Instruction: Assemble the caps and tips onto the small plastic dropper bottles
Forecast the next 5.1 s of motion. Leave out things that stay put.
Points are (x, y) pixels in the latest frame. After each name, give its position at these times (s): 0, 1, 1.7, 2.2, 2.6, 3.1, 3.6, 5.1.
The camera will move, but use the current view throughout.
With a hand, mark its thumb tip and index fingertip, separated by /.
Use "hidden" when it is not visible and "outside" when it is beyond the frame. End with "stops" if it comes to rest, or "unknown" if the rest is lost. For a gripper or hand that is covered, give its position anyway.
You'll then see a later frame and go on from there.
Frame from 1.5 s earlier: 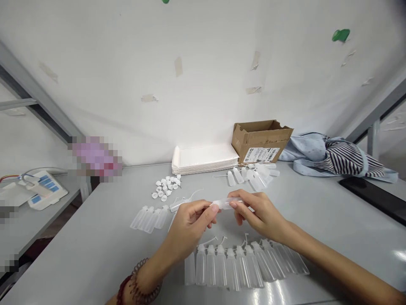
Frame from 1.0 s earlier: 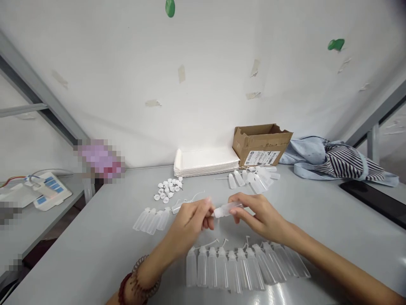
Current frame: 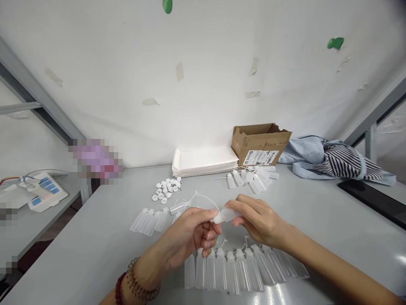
small translucent dropper bottle: (227, 215) (234, 195) hidden hidden hidden hidden hidden hidden
small translucent dropper bottle: (178, 209) (178, 209) (178, 209) (182, 205) (183, 205) (183, 204) (180, 192) (228, 192)
small white bottle cap: (216, 219) (226, 194) hidden hidden hidden hidden hidden hidden
left hand: (218, 209)/(218, 232) (209, 206)/(213, 198) (162, 190)/(164, 192) (177, 207)/(180, 207) (178, 208)/(180, 206) (178, 208)/(179, 205) (180, 197)/(174, 194) (164, 196)/(165, 199)
right hand: (235, 220)/(227, 210) (238, 185)/(248, 199) (208, 197)/(204, 199) (190, 202)/(188, 202) (184, 202)/(182, 196) (182, 201)/(181, 196) (187, 190)/(184, 189) (226, 194)/(223, 189)

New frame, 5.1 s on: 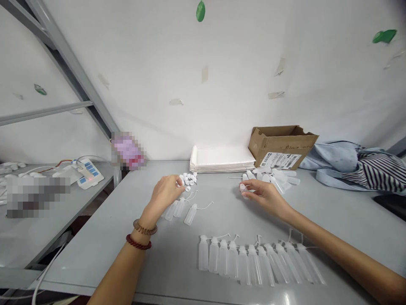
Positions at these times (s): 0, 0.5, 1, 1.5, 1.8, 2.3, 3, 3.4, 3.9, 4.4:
small translucent dropper bottle: (244, 190) (239, 207) (246, 207) (245, 208) (244, 210) (245, 210) (249, 216) (250, 216) (265, 170) hidden
small white bottle cap: (181, 181) (228, 193) (234, 204) (236, 204) (237, 208) (238, 209) (245, 218) (245, 217) (257, 171) hidden
left hand: (183, 187)/(183, 189) (228, 191)/(231, 191) (235, 205)/(234, 202) (238, 208)/(236, 191) (240, 207)/(236, 222) (240, 212)/(240, 219) (246, 222)/(242, 225) (246, 214)/(243, 239) (210, 177)/(210, 190) (185, 174)/(186, 179)
right hand: (242, 192)/(239, 188) (239, 211)/(234, 196) (244, 209)/(243, 205) (245, 208)/(247, 207) (251, 216)/(241, 217) (248, 209)/(249, 206) (251, 208)/(255, 210) (251, 216)/(252, 217) (270, 171)/(266, 170) (290, 166)/(284, 166)

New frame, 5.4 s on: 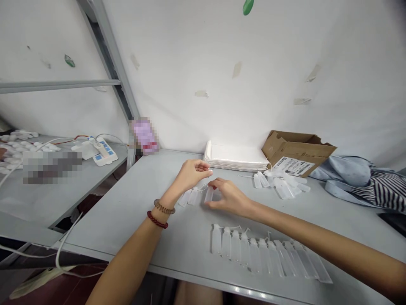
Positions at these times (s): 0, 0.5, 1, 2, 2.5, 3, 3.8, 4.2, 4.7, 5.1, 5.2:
small translucent dropper bottle: (209, 196) (253, 206) (256, 207) (253, 191) (257, 195) (262, 196) (263, 201) (263, 204) (265, 203) (264, 190) (288, 187)
small white bottle cap: (210, 171) (246, 189) (248, 194) (242, 187) (246, 192) (252, 192) (252, 200) (250, 201) (252, 202) (255, 189) hidden
left hand: (213, 173)/(211, 170) (246, 185)/(248, 187) (249, 190)/(250, 192) (243, 184)/(241, 185) (248, 192)/(241, 192) (250, 189)/(248, 188) (255, 203)/(253, 210) (255, 195)/(246, 217) (255, 204)/(250, 218) (247, 194)/(248, 191) (235, 183)/(235, 181)
right hand: (208, 203)/(208, 191) (255, 217)/(253, 192) (259, 221)/(255, 198) (277, 204)/(261, 196) (269, 206)/(260, 193) (269, 198)/(264, 210) (270, 200)/(264, 208) (273, 212)/(265, 201) (270, 202)/(265, 211) (275, 187)/(276, 200) (282, 177)/(287, 192)

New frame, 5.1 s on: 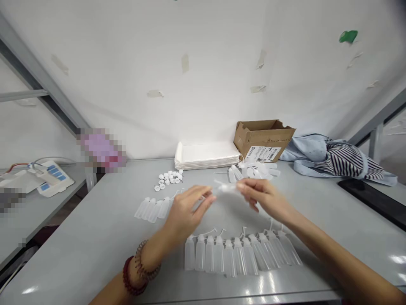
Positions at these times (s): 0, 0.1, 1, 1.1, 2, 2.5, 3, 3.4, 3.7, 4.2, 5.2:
small translucent dropper bottle: (230, 188) (253, 179) (253, 178) (253, 178) hidden hidden hidden hidden hidden hidden hidden
small translucent dropper bottle: (164, 208) (164, 208) (164, 208) (164, 208) (164, 208) (162, 211) (168, 203) (194, 193) (207, 205) (211, 212) (209, 203)
small white bottle cap: hidden hidden hidden hidden (165, 178) (170, 179) (177, 181) (182, 183) (197, 192) (203, 199) (202, 195)
left hand: (211, 198)/(213, 193) (199, 187)/(201, 184) (161, 180)/(166, 175) (158, 179)/(162, 176) (165, 178)/(169, 181) (149, 168)/(153, 170) (150, 169)/(154, 171) (178, 178)/(181, 183) (194, 187)/(195, 194) (200, 191)/(201, 198) (202, 188)/(203, 192)
right hand: (239, 182)/(243, 195) (247, 170)/(254, 183) (248, 169)/(256, 179) (248, 169)/(257, 179) (236, 178)/(247, 190) (153, 228)/(167, 197) (162, 215)/(166, 194) (193, 205)/(181, 180) (211, 217)/(198, 189) (217, 222)/(205, 215) (229, 213)/(209, 212)

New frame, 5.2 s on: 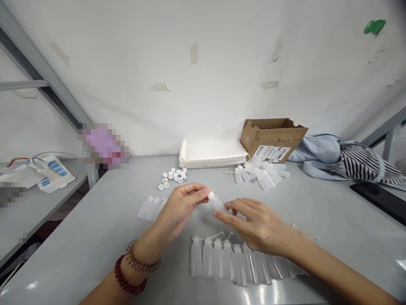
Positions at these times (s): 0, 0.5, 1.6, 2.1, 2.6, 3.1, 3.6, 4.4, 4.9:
small translucent dropper bottle: (218, 205) (225, 205) (226, 216) (228, 219) (227, 218) (223, 206) (228, 210) (226, 208) (232, 212)
small white bottle cap: (211, 196) (217, 197) (218, 200) (220, 202) (219, 201) (217, 200) (221, 205) (217, 205) (223, 208)
left hand: (211, 188)/(212, 193) (215, 191)/(217, 192) (216, 197)/(219, 187) (219, 198)/(220, 185) (222, 201)/(225, 204) (218, 193)/(210, 201) (223, 199)/(219, 209) (219, 193)/(210, 218) (227, 208)/(226, 216)
right hand: (240, 216)/(218, 214) (229, 214)/(231, 208) (232, 218)/(227, 200) (233, 221)/(227, 203) (231, 219)/(229, 207) (236, 216)/(229, 223) (235, 213)/(235, 217) (233, 213)/(226, 210) (233, 208)/(244, 228)

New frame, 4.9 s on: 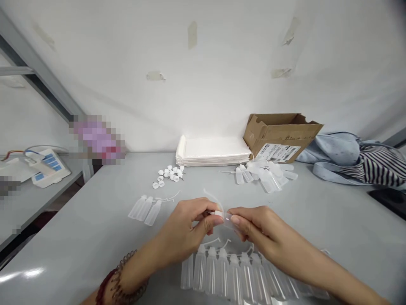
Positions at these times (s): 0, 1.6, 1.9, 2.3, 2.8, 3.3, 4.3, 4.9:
small translucent dropper bottle: (229, 219) (228, 223) (255, 184) (270, 163) (272, 161) hidden hidden hidden
small translucent dropper bottle: (153, 213) (153, 213) (153, 213) (153, 213) (153, 213) (153, 213) (155, 208) (191, 192)
small white bottle cap: hidden hidden hidden hidden (156, 185) (154, 173) (149, 168) (182, 177)
left hand: (223, 216)/(222, 225) (222, 215)/(218, 230) (176, 178)/(178, 181) (158, 185)/(157, 184) (160, 185)/(155, 188) (156, 171)/(154, 172) (153, 164)/(151, 163) (182, 176)/(187, 176)
right hand: (231, 217)/(242, 241) (225, 221)/(233, 246) unknown

